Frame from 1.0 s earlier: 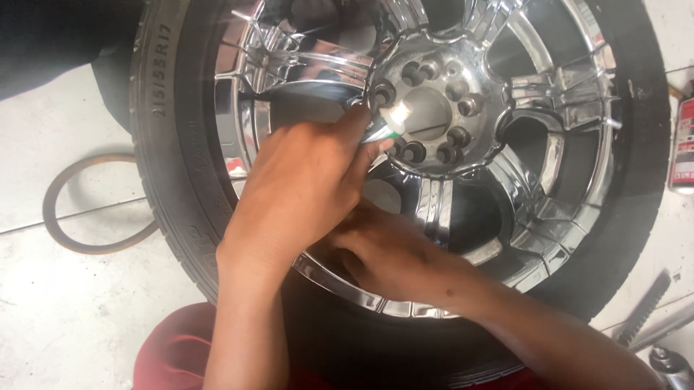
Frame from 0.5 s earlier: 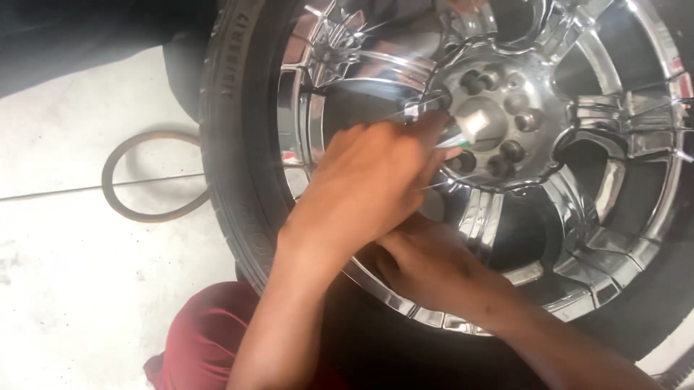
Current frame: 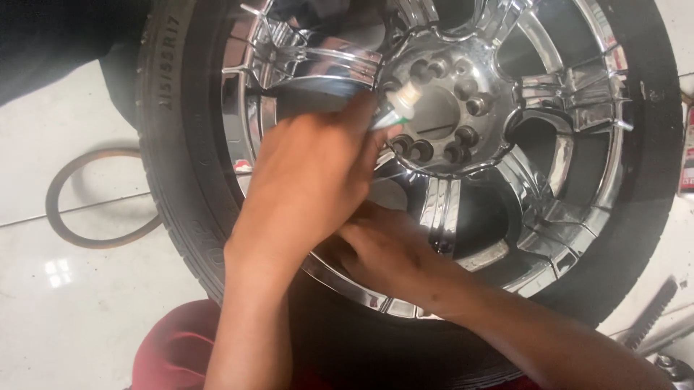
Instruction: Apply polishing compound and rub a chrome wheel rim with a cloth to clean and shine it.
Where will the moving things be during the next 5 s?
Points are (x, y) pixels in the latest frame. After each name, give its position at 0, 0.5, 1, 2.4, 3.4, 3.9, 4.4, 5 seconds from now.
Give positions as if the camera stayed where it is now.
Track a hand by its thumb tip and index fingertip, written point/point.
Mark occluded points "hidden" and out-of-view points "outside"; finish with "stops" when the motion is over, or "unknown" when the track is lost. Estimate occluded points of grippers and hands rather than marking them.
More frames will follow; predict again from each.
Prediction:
left hand: (384, 133)/(373, 110) (382, 130)/(365, 111) (385, 120)/(366, 98) (388, 124)/(371, 100) (388, 127)/(371, 109) (387, 127)/(373, 111) (391, 125)/(372, 115) (391, 125)/(371, 107)
right hand: (340, 249)/(324, 225) (349, 253)/(328, 239) (352, 262)/(333, 252) (340, 250)/(320, 233) (351, 256)/(323, 243) (344, 245)/(326, 231) (346, 255)/(323, 241) (336, 249)/(327, 229)

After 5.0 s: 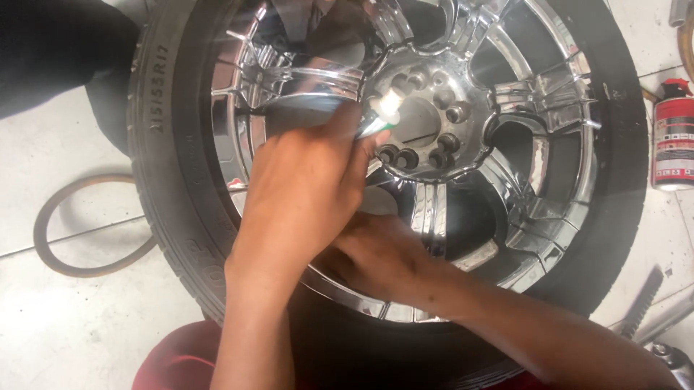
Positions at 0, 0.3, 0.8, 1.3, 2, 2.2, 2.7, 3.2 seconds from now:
right hand: (329, 258)/(319, 240) (337, 257)/(327, 243) (347, 266)/(324, 260) (348, 271)/(331, 263) (350, 271)/(327, 263) (339, 261)/(321, 254) (346, 261)/(328, 254) (342, 263)/(329, 251)

